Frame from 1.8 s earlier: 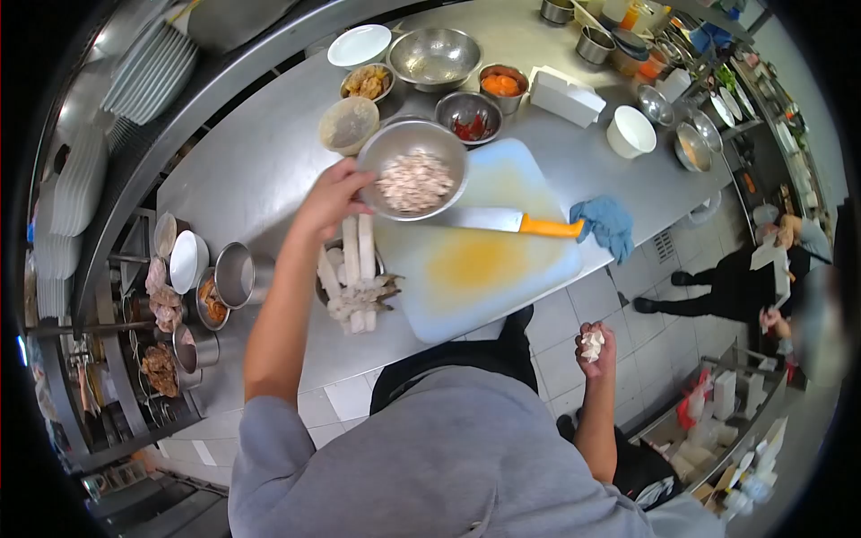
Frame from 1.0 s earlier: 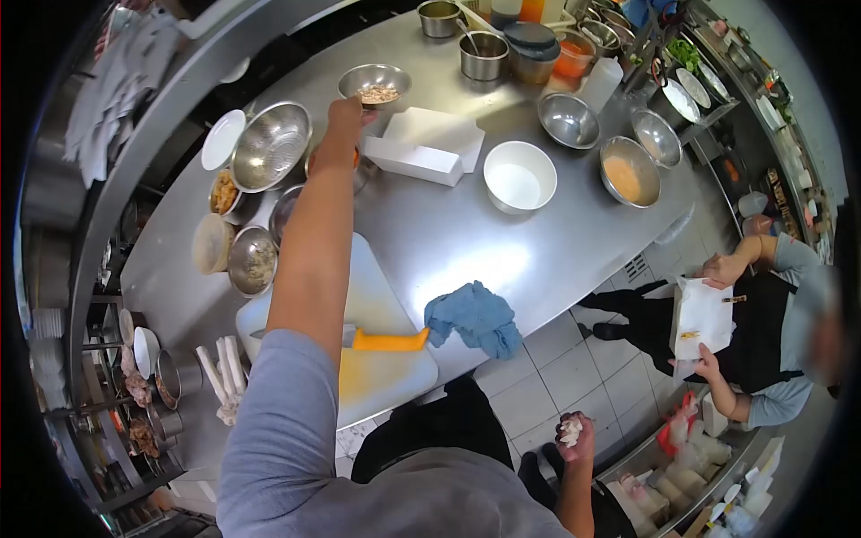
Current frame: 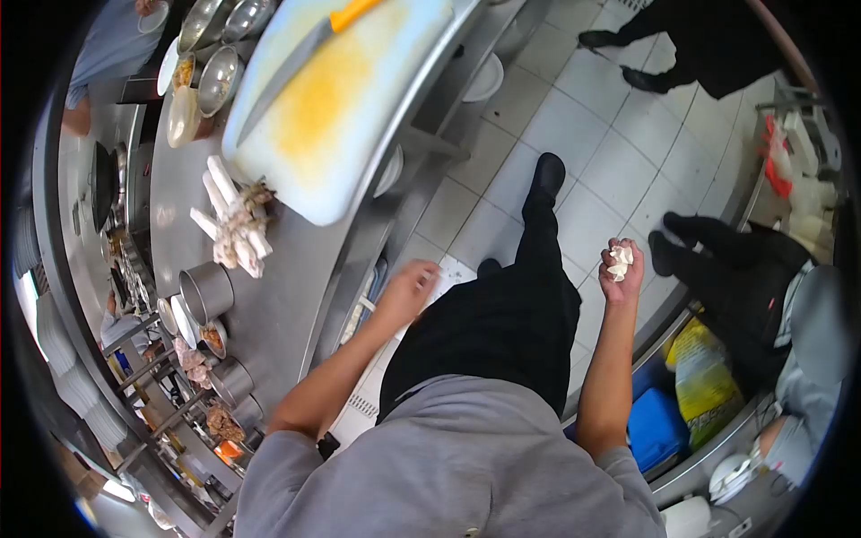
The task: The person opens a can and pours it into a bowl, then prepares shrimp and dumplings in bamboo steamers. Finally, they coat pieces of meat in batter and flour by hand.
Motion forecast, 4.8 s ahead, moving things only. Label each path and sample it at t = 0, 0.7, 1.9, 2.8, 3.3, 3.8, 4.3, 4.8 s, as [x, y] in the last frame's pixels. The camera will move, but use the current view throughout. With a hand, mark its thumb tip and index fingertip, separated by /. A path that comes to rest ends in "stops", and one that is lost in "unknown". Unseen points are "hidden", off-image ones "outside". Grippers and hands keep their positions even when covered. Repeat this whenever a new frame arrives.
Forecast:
handful of white food cubes: [619, 261] [613, 317] [800, 176] hidden hidden hidden hidden hidden
left hand: [436, 276]/[437, 272] [334, 179]/[337, 175] [690, 97]/[677, 95] unknown
right hand: [632, 243]/[625, 246] [622, 300]/[615, 303] [818, 161]/[815, 160] unknown

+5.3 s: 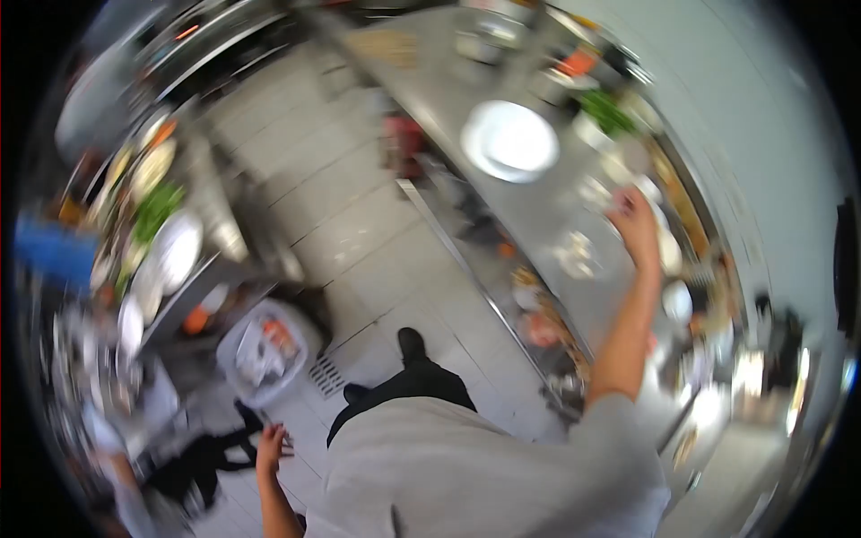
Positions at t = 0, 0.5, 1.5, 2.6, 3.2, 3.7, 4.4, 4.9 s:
left hand: [283, 430]/[282, 425] [284, 512]/[285, 505] unknown
right hand: [609, 212]/[619, 205] [294, 381]/[276, 363] outside unknown

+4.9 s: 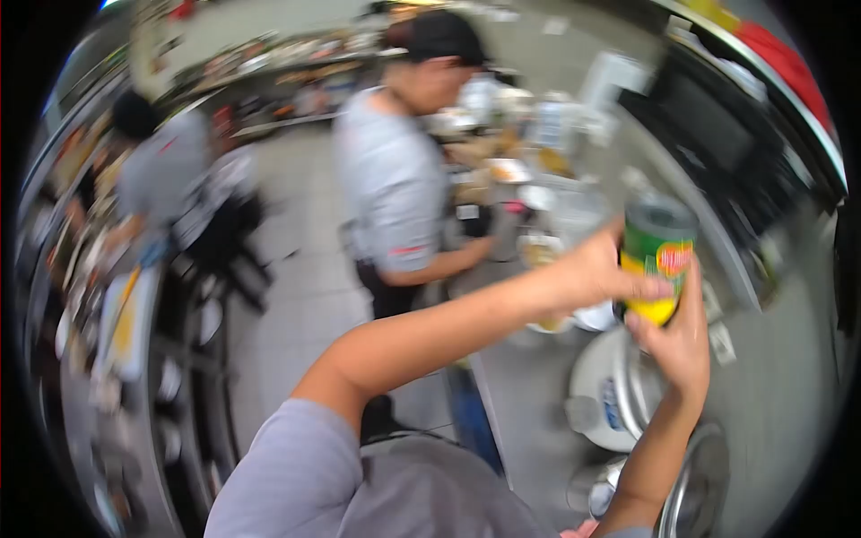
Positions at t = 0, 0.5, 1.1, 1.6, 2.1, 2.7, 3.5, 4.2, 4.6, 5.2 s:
green and yellow can: [655, 260] [210, 317] [127, 281] [115, 263] [118, 260] [138, 214] [144, 206] stops
white-handled can opener: hidden hidden hidden hidden hidden hidden [135, 157] [132, 146] [144, 162] [154, 181]
round metal can lid: [659, 215] [200, 300] [118, 278] [106, 261] [108, 259] [128, 218] [142, 202] stops
left hand: [663, 292]/[663, 237] [193, 314]/[193, 296] [123, 264]/[111, 270] [110, 243]/[101, 255] [101, 246]/[108, 251] [109, 213]/[124, 213] [144, 192]/[138, 188] [150, 182]/[148, 180] [143, 158]/[143, 160] [157, 182]/[151, 189]
right hand: [627, 317]/[671, 238] [242, 302]/[236, 278] [149, 256]/[144, 251] [121, 238]/[116, 237] [121, 246]/[119, 240] [133, 212]/[135, 199] [137, 156]/[135, 152] [134, 138]/[130, 139] [155, 151]/[154, 154] [163, 182]/[156, 187]

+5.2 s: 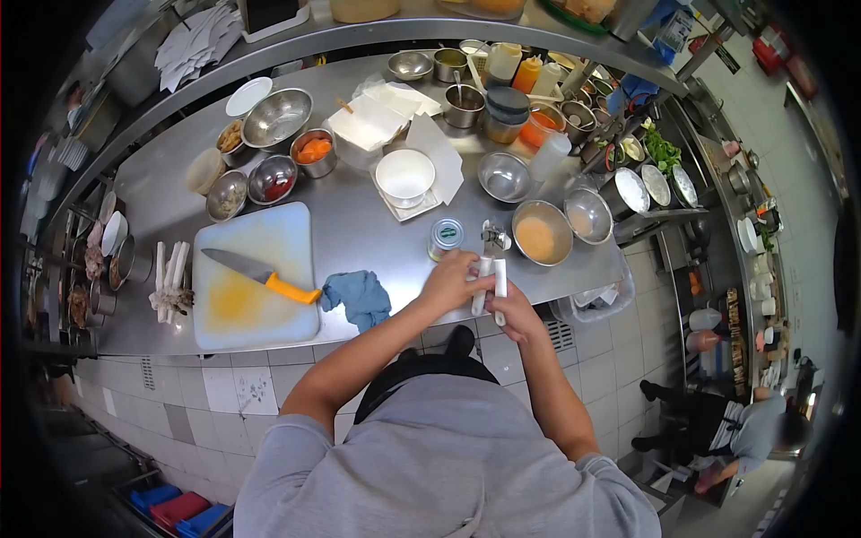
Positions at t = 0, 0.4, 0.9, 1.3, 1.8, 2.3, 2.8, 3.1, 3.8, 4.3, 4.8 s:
green and yellow can: [447, 238] [445, 238] [441, 242] [441, 242] [440, 252] [448, 255] [444, 257] [452, 255] [457, 249] [453, 253] [451, 251]
white-handled can opener: [492, 266] [474, 246] [473, 247] [464, 262] [460, 272] [466, 275] [460, 281] [469, 277] stops
round metal can lid: [448, 233] [446, 234] [443, 236] [443, 236] [442, 248] [448, 251] [445, 253] [453, 251] [458, 245] [453, 249] [450, 246]
left hand: [489, 282]/[474, 263] [448, 256]/[442, 240] [469, 272]/[468, 276] [480, 283]/[474, 271] [458, 308]/[455, 284] [468, 310]/[466, 289] [455, 311]/[453, 283] [469, 313]/[465, 293] [469, 309]/[470, 287] stops
right hand: [488, 305]/[479, 280] [473, 285]/[469, 269] [465, 274]/[464, 277] [483, 265]/[483, 252] [473, 243]/[466, 249] [483, 241]/[480, 237] [477, 257]/[469, 260] [486, 255]/[482, 254] [490, 249]/[481, 256] [488, 254]/[484, 252] [487, 252]/[484, 248]

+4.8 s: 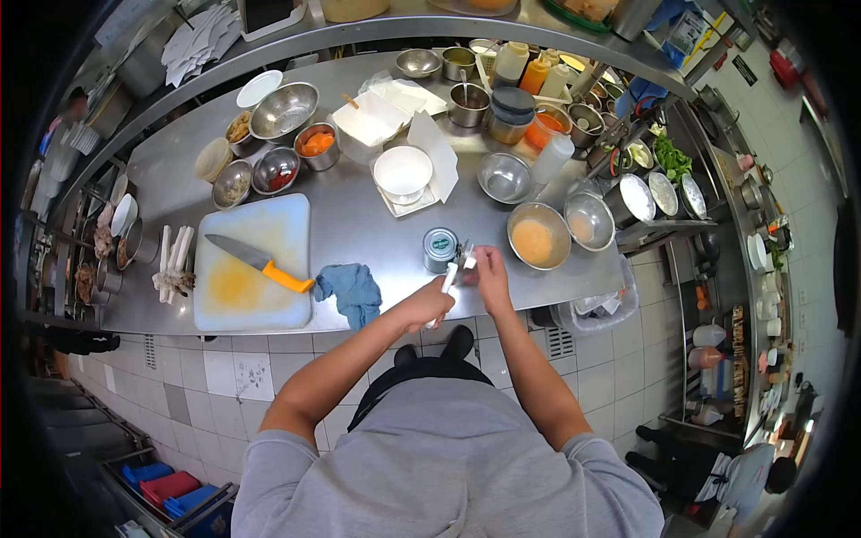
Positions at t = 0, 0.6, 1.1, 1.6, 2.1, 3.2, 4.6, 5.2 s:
green and yellow can: [440, 249] [438, 246] [435, 245] [437, 247] [440, 241] [440, 243] [498, 230] [529, 195]
white-handled can opener: [453, 272] [452, 269] [450, 269] [451, 272] [462, 266] hidden [578, 104] [578, 104]
round metal can lid: [440, 243] [438, 241] [434, 240] [444, 240] [441, 237] [440, 239] [511, 222] [578, 178]
left hand: [449, 305]/[454, 286] [450, 300]/[455, 280] [445, 301]/[451, 280] [448, 299]/[451, 285] [447, 258]/[473, 265] [460, 267]/[415, 234] [501, 250]/[493, 210] [533, 216]/[520, 174]
right hand: [477, 251]/[476, 248] [474, 255]/[476, 247] [472, 253]/[471, 245] [483, 250]/[473, 258] [444, 302]/[454, 297] [586, 117]/[577, 120] [512, 228]/[514, 230] [588, 179]/[586, 185]

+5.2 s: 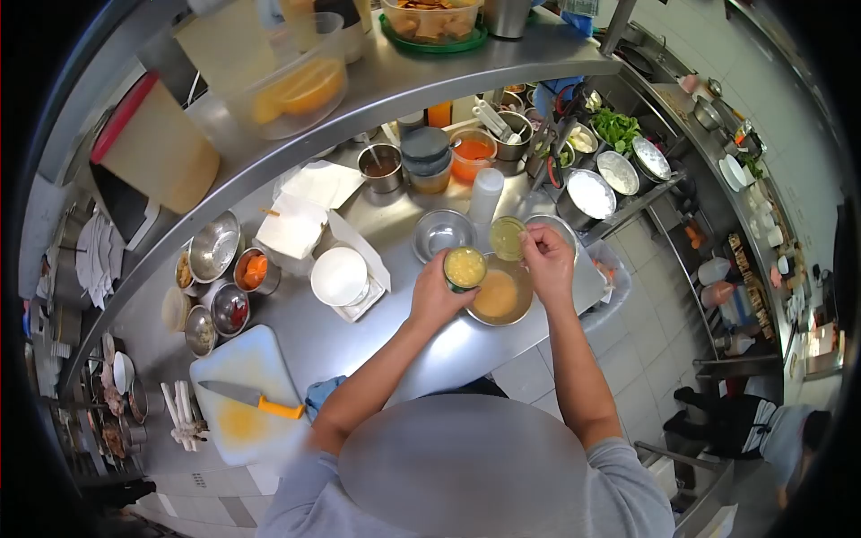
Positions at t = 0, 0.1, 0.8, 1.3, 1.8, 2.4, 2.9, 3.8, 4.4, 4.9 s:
green and yellow can: [464, 269] [469, 259] [351, 159] hidden hidden hidden hidden hidden hidden hidden
round metal can lid: [507, 238] [500, 239] [634, 281] hidden hidden hidden hidden hidden hidden hidden
blue cloth: [323, 395] [323, 395] [323, 395] [323, 395] [346, 412] [337, 398] [322, 405] [325, 392] stops
bunch of raw shrimp: [190, 432] [190, 432] [190, 432] [190, 432] [190, 432] [186, 434] [183, 421] [217, 430] stops
bunch of white rolls: [179, 406] [179, 406] [179, 406] [179, 406] [179, 406] [179, 406] [179, 406] [177, 407] [230, 367] [258, 172]
left hand: [476, 289]/[447, 249] [486, 281]/[458, 241] [365, 161]/[349, 143] [338, 132]/[325, 128] [309, 347]/[294, 329] [178, 449]/[166, 434] [176, 435]/[169, 422] [190, 432]/[164, 410] [251, 420]/[222, 385] [231, 433]/[221, 415]
right hand: [520, 234]/[520, 241] [515, 235]/[513, 241] [634, 289]/[637, 293] [609, 287]/[613, 274] [357, 411]/[331, 405] [330, 408]/[320, 393] [303, 433]/[301, 416] [273, 441]/[274, 424] [230, 397]/[234, 384] [238, 166]/[240, 170]

